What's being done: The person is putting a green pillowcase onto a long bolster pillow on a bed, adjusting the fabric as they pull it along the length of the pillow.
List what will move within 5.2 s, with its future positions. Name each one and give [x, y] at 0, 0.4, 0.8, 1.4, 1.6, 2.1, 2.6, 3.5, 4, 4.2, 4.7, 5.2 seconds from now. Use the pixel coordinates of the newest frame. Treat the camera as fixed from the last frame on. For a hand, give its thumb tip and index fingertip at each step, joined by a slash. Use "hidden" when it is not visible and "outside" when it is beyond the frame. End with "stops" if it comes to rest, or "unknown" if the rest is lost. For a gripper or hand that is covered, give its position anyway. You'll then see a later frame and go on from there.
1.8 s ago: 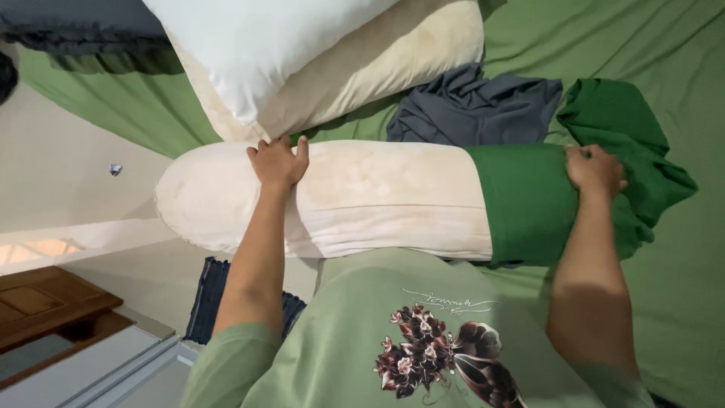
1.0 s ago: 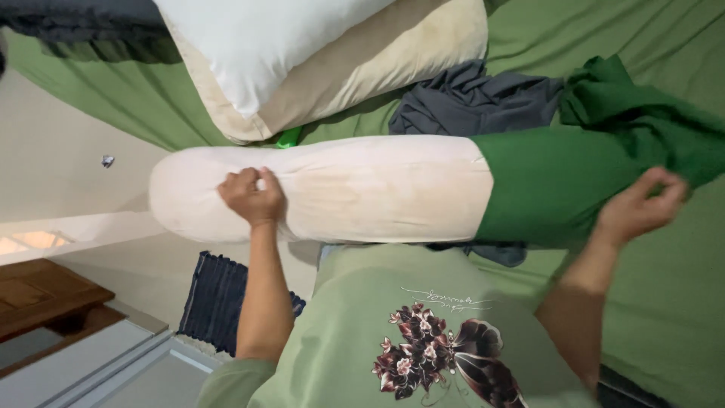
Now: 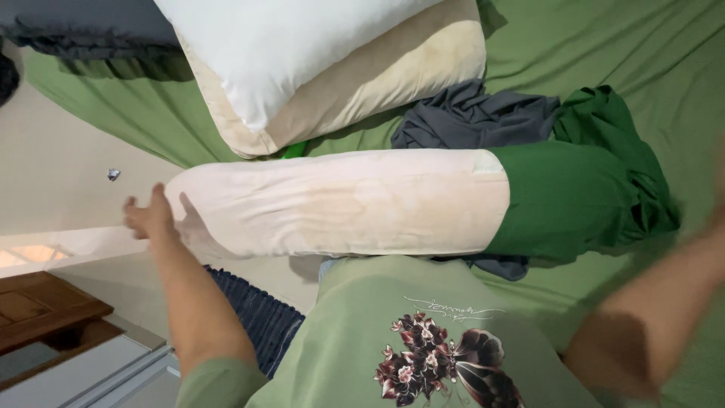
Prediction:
long white bolster pillow: [379, 204] [376, 207] [366, 210] [364, 187] [360, 197] [363, 196] [361, 198] [362, 209] [366, 192] [366, 204] [368, 201] [366, 210]
green pillowcase: [589, 187] [582, 181] [581, 202] [570, 180] [565, 187] [580, 196] [575, 191] [569, 190] [563, 166] [566, 169] [560, 168] [568, 169]
left hand: [160, 187]/[135, 200] [194, 196]/[177, 219] [157, 214]/[168, 219] [195, 196]/[195, 214] [218, 204]/[201, 247] [320, 121]/[264, 110] [376, 164]/[367, 156] [366, 177]/[347, 190] [348, 188]/[333, 205] [368, 212]/[356, 222] [328, 171]/[319, 165] [281, 182]/[284, 182]

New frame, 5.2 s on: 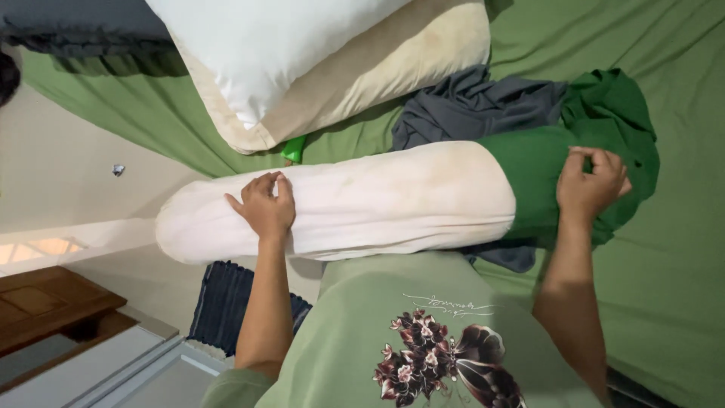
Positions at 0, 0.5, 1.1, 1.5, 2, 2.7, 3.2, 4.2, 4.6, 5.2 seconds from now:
long white bolster pillow: [368, 204] [369, 203] [378, 208] [340, 208] [362, 181] [361, 177] [361, 177] [369, 180] stops
green pillowcase: [580, 156] [586, 159] [595, 157] [599, 161] [586, 163] [591, 160] [594, 154] [579, 157] [576, 153] [578, 148]
left hand: [280, 178]/[283, 177] [269, 180]/[269, 177] [216, 239]/[226, 232] [177, 266]/[174, 255] [222, 198]/[206, 214] [436, 170]/[431, 135] [412, 167]/[399, 133] [240, 170]/[199, 199] [242, 188]/[234, 243] [282, 183]/[315, 202]
right hand: [578, 154]/[574, 150] [598, 140]/[595, 143] [559, 133]/[581, 146] [623, 157]/[622, 187] [595, 185]/[599, 194] [474, 165]/[485, 140] [529, 155]/[542, 127] [611, 179]/[614, 190] [603, 182]/[601, 189] [564, 123]/[595, 118]

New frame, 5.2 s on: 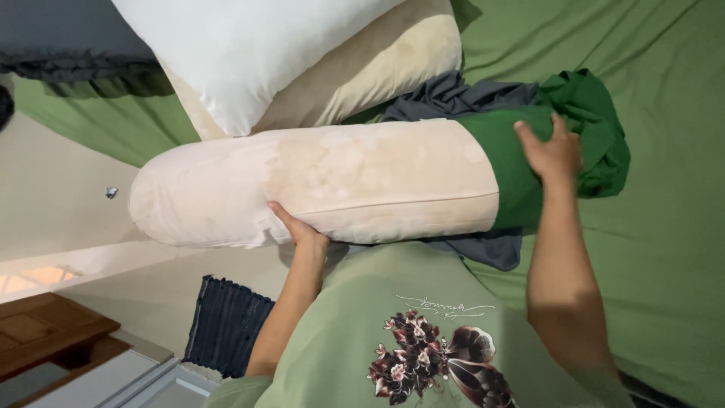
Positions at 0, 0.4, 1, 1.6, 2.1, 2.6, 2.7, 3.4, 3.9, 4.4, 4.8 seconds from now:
long white bolster pillow: [351, 184] [346, 171] [343, 188] [346, 197] [346, 211] [344, 212] [344, 213] [348, 213] [350, 223] [333, 189] [340, 201]
green pillowcase: [549, 145] [536, 138] [530, 144] [528, 146] [541, 149] [550, 146] [553, 145] [548, 150] [557, 142] [545, 131] [544, 143]
left hand: [262, 190]/[299, 210] [246, 207]/[272, 184] [217, 213]/[171, 223] [345, 185]/[329, 167] [343, 213]/[327, 195] [343, 217]/[326, 195] [343, 217]/[326, 195] [271, 184]/[264, 172] [265, 204]/[262, 225] [297, 200]/[285, 206] [346, 213]/[317, 182]
right hand: [533, 122]/[563, 116] [544, 117]/[557, 123] [537, 168]/[541, 171] [540, 135]/[546, 125] [528, 145]/[534, 148] [561, 142]/[558, 149] [563, 144]/[560, 149] [579, 133]/[581, 132] [548, 143]/[553, 150] [555, 169]/[557, 173] [562, 185]/[568, 182]

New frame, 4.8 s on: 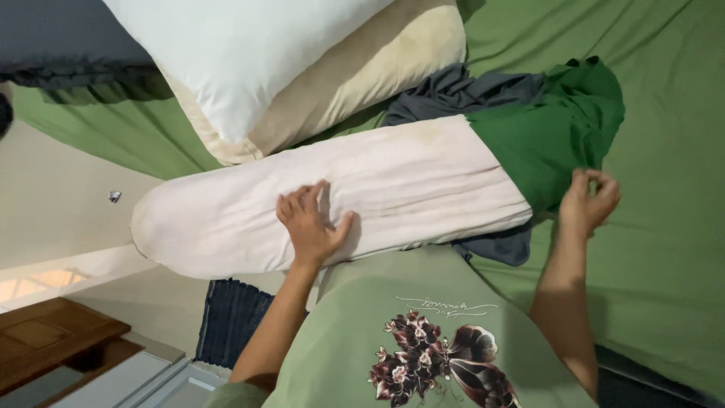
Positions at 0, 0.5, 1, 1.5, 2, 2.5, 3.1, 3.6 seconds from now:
long white bolster pillow: [346, 197] [349, 199] [355, 205] [266, 125] [178, 11] [193, 5] [183, 52] [183, 52]
green pillowcase: [555, 131] [575, 117] [587, 119] [551, 151] [548, 150] [561, 140] [543, 151] [571, 135]
crumpled gray cloth: [459, 94] [459, 94] [459, 94] [459, 94] [459, 94] [459, 94] [459, 94] [443, 155]
left hand: [353, 212]/[322, 181] [363, 204]/[332, 156] [353, 217]/[322, 190] [183, 203]/[152, 210] outside outside [283, 148]/[243, 113] [374, 227]/[354, 182]
right hand: [575, 175]/[581, 172] [521, 123]/[530, 122] [592, 163]/[589, 152] [452, 204]/[493, 166] [436, 224]/[471, 175] [504, 148]/[563, 121] [443, 225]/[456, 182] [500, 168]/[516, 155]

